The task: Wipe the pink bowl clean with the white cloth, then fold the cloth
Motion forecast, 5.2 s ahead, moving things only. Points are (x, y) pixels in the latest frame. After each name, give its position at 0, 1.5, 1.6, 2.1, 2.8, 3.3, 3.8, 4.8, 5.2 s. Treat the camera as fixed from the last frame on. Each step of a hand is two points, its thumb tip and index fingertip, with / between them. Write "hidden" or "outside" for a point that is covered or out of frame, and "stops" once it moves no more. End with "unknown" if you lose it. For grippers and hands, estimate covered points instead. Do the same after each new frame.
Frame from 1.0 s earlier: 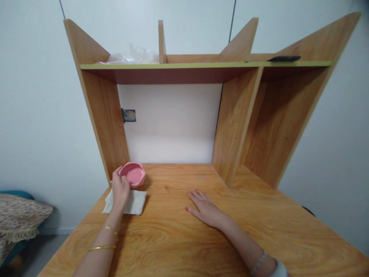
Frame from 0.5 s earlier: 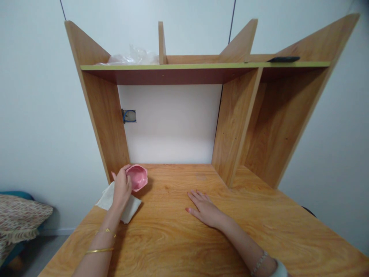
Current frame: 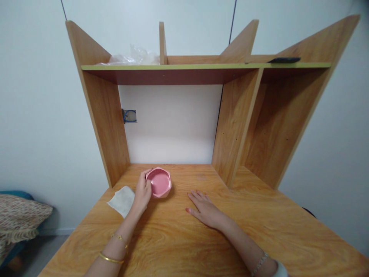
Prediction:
pink faceted bowl: (159, 182) (178, 193) (177, 194) (178, 194) (178, 194) (177, 194) (177, 194) (173, 194) (172, 194)
white cloth: (123, 201) (123, 201) (123, 201) (123, 201) (131, 191) (192, 159) (217, 178) (203, 198) (204, 198)
left hand: (149, 180)/(152, 170) (174, 188)/(171, 179) (172, 189)/(171, 180) (169, 188)/(171, 185) (172, 191)/(170, 184) (169, 189)/(170, 185) (171, 190)/(169, 185) (169, 187)/(167, 182) (171, 189)/(166, 181)

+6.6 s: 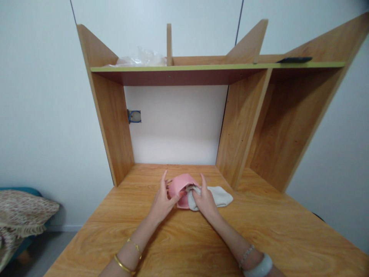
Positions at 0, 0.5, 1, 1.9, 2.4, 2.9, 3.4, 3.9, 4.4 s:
white cloth: (210, 197) (204, 198) (214, 201) (206, 199) (204, 206) (206, 203) stops
left hand: (182, 192)/(166, 171) (189, 202)/(180, 184) (188, 208)/(177, 177) (189, 200)/(176, 179) (188, 203)/(179, 186) (185, 204)/(176, 178) (182, 196)/(170, 174) (189, 202)/(181, 187) (186, 205)/(179, 182)

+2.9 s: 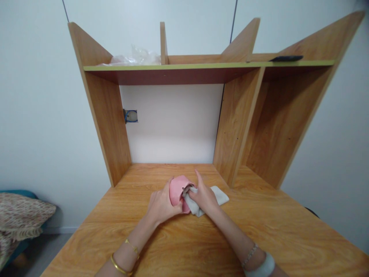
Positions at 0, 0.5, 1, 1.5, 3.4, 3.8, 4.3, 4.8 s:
pink faceted bowl: (181, 192) (179, 192) (182, 182) (184, 189) (184, 188) (181, 194) (184, 181) (182, 186)
white cloth: (203, 201) (202, 200) (199, 202) (202, 201) (202, 207) (206, 197) (199, 200) (198, 207)
left hand: (182, 202)/(172, 177) (179, 194)/(167, 173) (186, 201)/(177, 186) (183, 204)/(175, 181) (185, 203)/(177, 181) (179, 203)/(175, 181) (189, 201)/(173, 177) (185, 202)/(174, 177)
right hand: (190, 190)/(196, 170) (191, 188)/(195, 170) (187, 185)/(190, 175) (190, 189)/(200, 171) (187, 190)/(196, 172) (193, 190)/(195, 167) (192, 183)/(201, 168) (185, 190)/(194, 173)

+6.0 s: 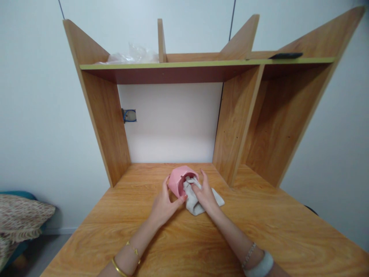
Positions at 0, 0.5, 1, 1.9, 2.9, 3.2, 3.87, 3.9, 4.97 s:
pink faceted bowl: (182, 181) (180, 188) (179, 194) (181, 185) (181, 195) (180, 188) (184, 181) (184, 181) (182, 191)
white cloth: (199, 199) (197, 207) (197, 208) (195, 212) (201, 208) (200, 207) (196, 210) (196, 210) (200, 211)
right hand: (194, 185)/(201, 169) (185, 191)/(194, 174) (188, 191)/(190, 171) (181, 191)/(185, 182) (192, 189)/(193, 171) (191, 188)/(192, 173) (187, 190)/(187, 182) (187, 190)/(187, 182) (190, 189)/(198, 171)

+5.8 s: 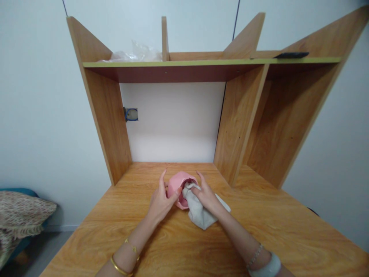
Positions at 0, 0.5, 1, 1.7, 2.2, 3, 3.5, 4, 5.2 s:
pink faceted bowl: (182, 189) (182, 181) (186, 187) (182, 190) (181, 198) (183, 181) (184, 187) (182, 190) (185, 180)
left hand: (179, 190)/(165, 171) (185, 195)/(176, 181) (189, 201)/(179, 182) (179, 197)/(174, 177) (179, 200)/(176, 179) (186, 194)/(178, 183) (186, 199)/(179, 182) (180, 195)/(177, 182) (185, 195)/(174, 176)
right hand: (193, 188)/(196, 172) (189, 188)/(190, 177) (193, 188)/(200, 172) (192, 188)/(198, 169) (191, 191)/(192, 171) (192, 186)/(193, 176) (190, 188)/(199, 173) (192, 189)/(199, 171) (194, 183)/(199, 170)

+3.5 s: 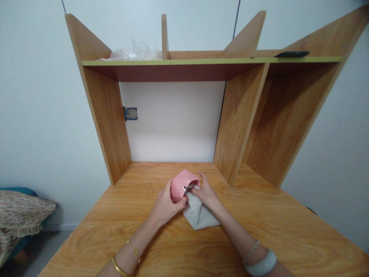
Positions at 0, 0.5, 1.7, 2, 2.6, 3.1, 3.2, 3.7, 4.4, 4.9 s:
pink faceted bowl: (184, 186) (181, 190) (184, 180) (174, 184) (166, 178) (166, 176) (166, 176) (177, 182) (211, 178) (216, 182)
white cloth: (199, 212) (201, 211) (200, 207) (199, 208) (203, 211) (194, 213) (182, 216) (180, 218) stops
left hand: (185, 198)/(179, 182) (180, 195)/(177, 181) (184, 194)/(173, 175) (177, 188)/(171, 182) (159, 176)/(163, 186) (159, 177)/(161, 186) (159, 176)/(160, 185) (175, 183)/(170, 181) (174, 187)/(173, 193) (166, 184)/(165, 190)
right hand: (190, 187)/(198, 173) (191, 188)/(198, 170) (193, 182)/(199, 169) (190, 183)/(197, 171) (208, 189)/(210, 189) (200, 196)/(201, 201) (194, 193)/(194, 200) (187, 184)/(185, 177) (221, 181)/(215, 177) (225, 182)/(220, 185)

